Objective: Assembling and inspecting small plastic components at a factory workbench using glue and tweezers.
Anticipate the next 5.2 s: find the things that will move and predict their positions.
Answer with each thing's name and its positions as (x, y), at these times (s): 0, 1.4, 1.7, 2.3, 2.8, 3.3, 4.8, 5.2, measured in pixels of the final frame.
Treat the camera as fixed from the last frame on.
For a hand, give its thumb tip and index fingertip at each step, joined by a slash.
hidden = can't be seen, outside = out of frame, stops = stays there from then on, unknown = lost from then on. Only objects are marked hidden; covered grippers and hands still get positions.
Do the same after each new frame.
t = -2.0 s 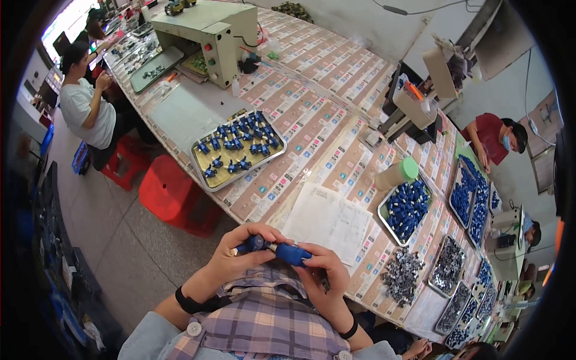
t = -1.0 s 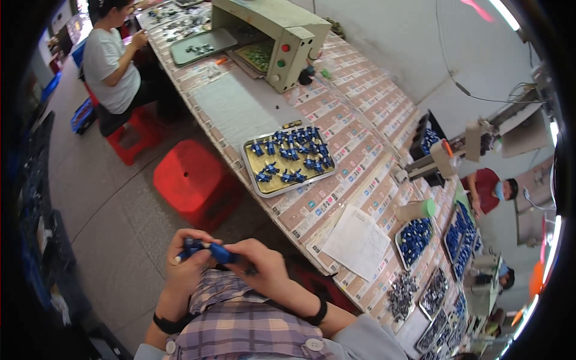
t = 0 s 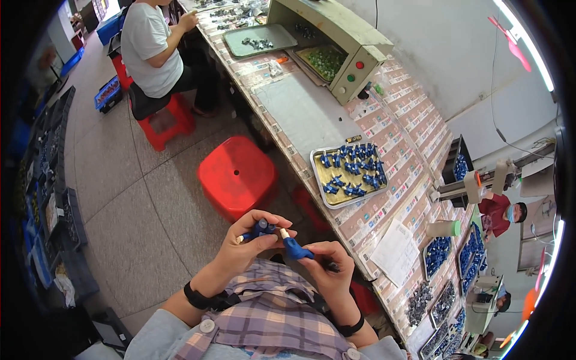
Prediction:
blue figurine with dark head: (256, 230) (283, 130) (293, 122) (299, 114) (318, 125) (305, 125) (326, 117) (332, 118)
headless blue figurine body: (294, 247) (315, 132) (325, 132) (324, 122) stops
black utility knife: (330, 265) hidden hidden (342, 121) (351, 120) (348, 126) (306, 124) (306, 124)
small dark plastic piece: (340, 119) (340, 119) (340, 119) (340, 119) (340, 119) (340, 119) (345, 107) (351, 108)
left hand: (274, 236)/(276, 220) (291, 126)/(288, 121) (298, 119)/(296, 117) (305, 115)/(307, 108) (326, 127)/(329, 118) (315, 129)/(313, 128) (336, 122)/(334, 116) (339, 125)/(339, 116)
right hand: (301, 259)/(309, 248) (319, 138)/(322, 135) (327, 136)/(329, 134) (328, 126)/(328, 127) (330, 128)/(330, 123) (334, 132)/(337, 128) (345, 118)/(349, 109) (350, 120)/(353, 110)

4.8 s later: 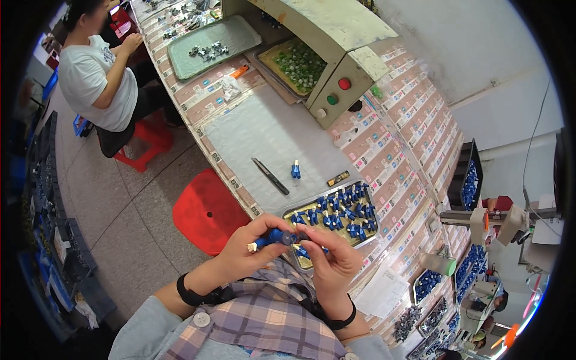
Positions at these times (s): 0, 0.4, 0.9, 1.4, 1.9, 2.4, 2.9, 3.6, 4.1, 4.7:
blue figurine with dark head: (272, 238) (280, 244) (285, 241) (290, 248) (290, 253) (288, 264) (294, 269) (296, 272) (291, 290) (290, 281)
small dark plastic piece: (297, 236) (306, 245) (305, 246) (310, 254) (311, 267) (305, 278) (309, 282) (313, 283) hidden hidden
left hand: (285, 249)/(285, 230) (290, 253)/(291, 238) (291, 254)/(289, 239) (295, 261)/(293, 245) (296, 264)/(295, 250) (296, 275)/(296, 264) (302, 278)/(301, 279) (302, 284)/(301, 279) (284, 283)/(295, 281) (284, 275)/(296, 271)
right hand: (299, 243)/(305, 230) (306, 250)/(310, 240) (307, 249)/(309, 240) (310, 255)/(312, 245) (314, 266)/(316, 257) (310, 278)/(310, 272) (316, 281)/(313, 278) (316, 287)/(315, 279) (303, 296)/(301, 282) (304, 274)/(301, 267)

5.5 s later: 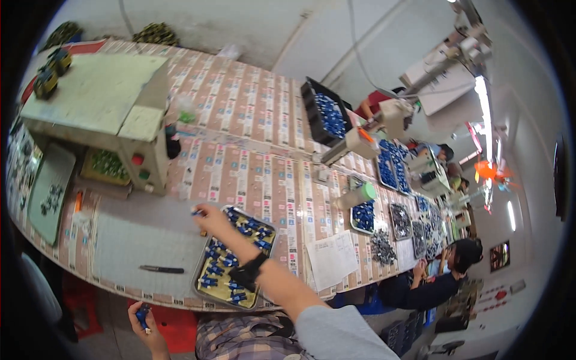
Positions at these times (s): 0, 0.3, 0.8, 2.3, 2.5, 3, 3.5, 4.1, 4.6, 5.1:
blue figurine with dark head: (142, 317) (145, 286) (190, 296) (243, 343) (215, 326) (120, 258) (102, 276) (111, 285) (126, 295) (127, 296)
headless blue figurine body: (197, 212) (316, 152) hidden hidden hidden hidden hidden hidden hidden hidden
black utility knife: (163, 269) (163, 269) (163, 269) (163, 269) (163, 269) (163, 269) (155, 268) (149, 285) (137, 298) (139, 299)
small dark plastic piece: hidden hidden hidden (262, 336) (238, 315) (161, 251) (155, 258) stops
left hand: (147, 311)/(142, 304) (150, 282)/(145, 275) (197, 292)/(190, 285) (255, 346)/(250, 336) (229, 330)/(224, 321) (125, 264)/(131, 260) (106, 285)/(109, 274) (114, 294)/(115, 281) (131, 302)/(124, 289) (133, 303)/(126, 290)
right hand: (199, 217)/(199, 208) (318, 148)/(313, 148) (303, 145)/(296, 144) (263, 336)/(257, 330) (241, 316)/(233, 311) (164, 254)/(167, 253) (159, 267)/(159, 260) (147, 289)/(143, 278) (139, 303)/(134, 287) (139, 303)/(132, 287)

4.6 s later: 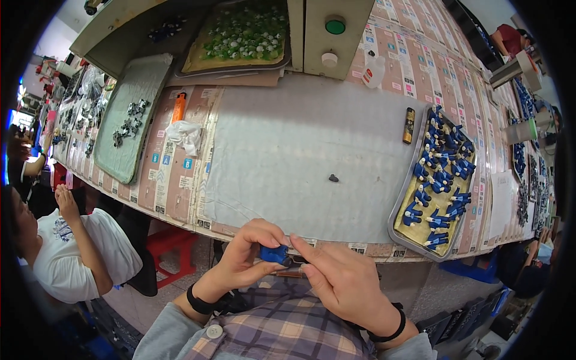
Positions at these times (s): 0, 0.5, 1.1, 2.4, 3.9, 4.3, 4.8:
black utility knife: (301, 258) (306, 260) (301, 258) (299, 253) (297, 253) (318, 253) (318, 254)
right hand: (305, 268)/(298, 238) (304, 269)/(296, 238) (306, 266)/(294, 238) (301, 262)/(297, 234) (303, 266)/(292, 236) (308, 263)/(293, 236) (310, 257)/(293, 232)

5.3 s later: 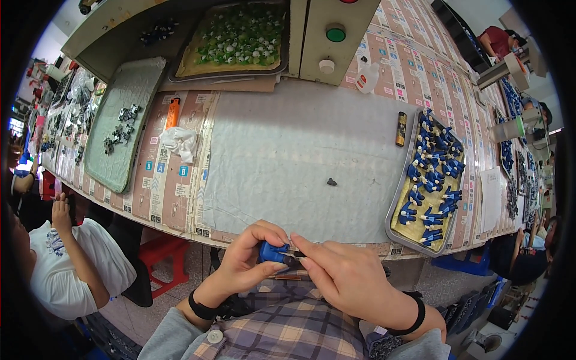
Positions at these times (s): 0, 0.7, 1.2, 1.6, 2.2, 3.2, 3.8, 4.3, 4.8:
black utility knife: (302, 255) (322, 257) (319, 252) (319, 247) (302, 253) (316, 251) (316, 242) (326, 214) (327, 208)
left hand: (283, 267)/(280, 243) (284, 266)/(281, 244) (280, 259)/(282, 236) (271, 255)/(277, 236) (272, 262)/(278, 238) (275, 255)/(282, 236) (266, 252)/(286, 244) (261, 249)/(293, 244) (258, 249)/(297, 240)
right hand: (306, 266)/(300, 240) (313, 264)/(304, 239) (318, 255)/(302, 233) (322, 254)/(314, 231) (301, 262)/(293, 233) (314, 255)/(296, 232) (307, 250)/(301, 227) (312, 223)/(316, 214) (301, 216)/(302, 199)

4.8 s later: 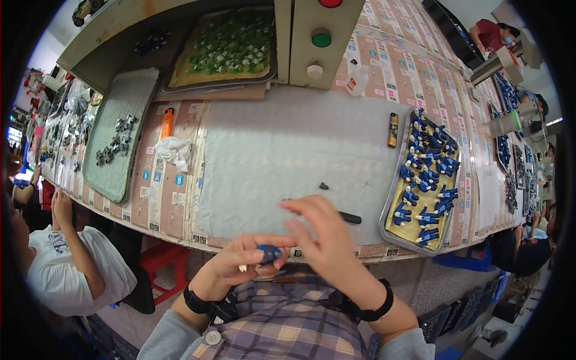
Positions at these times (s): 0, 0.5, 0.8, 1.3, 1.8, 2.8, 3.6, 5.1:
blue figurine with dark head: (266, 255) (245, 238) (256, 237) (269, 239) (276, 244) (275, 244) (264, 238) (276, 229)
small dark plastic piece: (324, 186) (324, 186) (324, 186) (324, 186) (324, 186) (324, 186) (324, 186) (306, 228)
translucent white glue bottle: (356, 81) (356, 81) (361, 79) (383, 181) (340, 268) (313, 275) (380, 104) (354, 96)
left hand: (252, 255)/(291, 244) (254, 258)/(269, 213) (266, 247)/(264, 225) (274, 244)/(281, 232) (279, 249)/(290, 236) (276, 253)/(288, 235) (270, 246)/(278, 230) (285, 236)/(290, 219)
right hand: (293, 221)/(294, 204) (377, 111)/(380, 111) (352, 83)/(364, 78) (408, 192)/(406, 164) (349, 303)/(388, 241) (303, 289)/(343, 249) (374, 108)/(379, 102) (313, 234)/(305, 219)

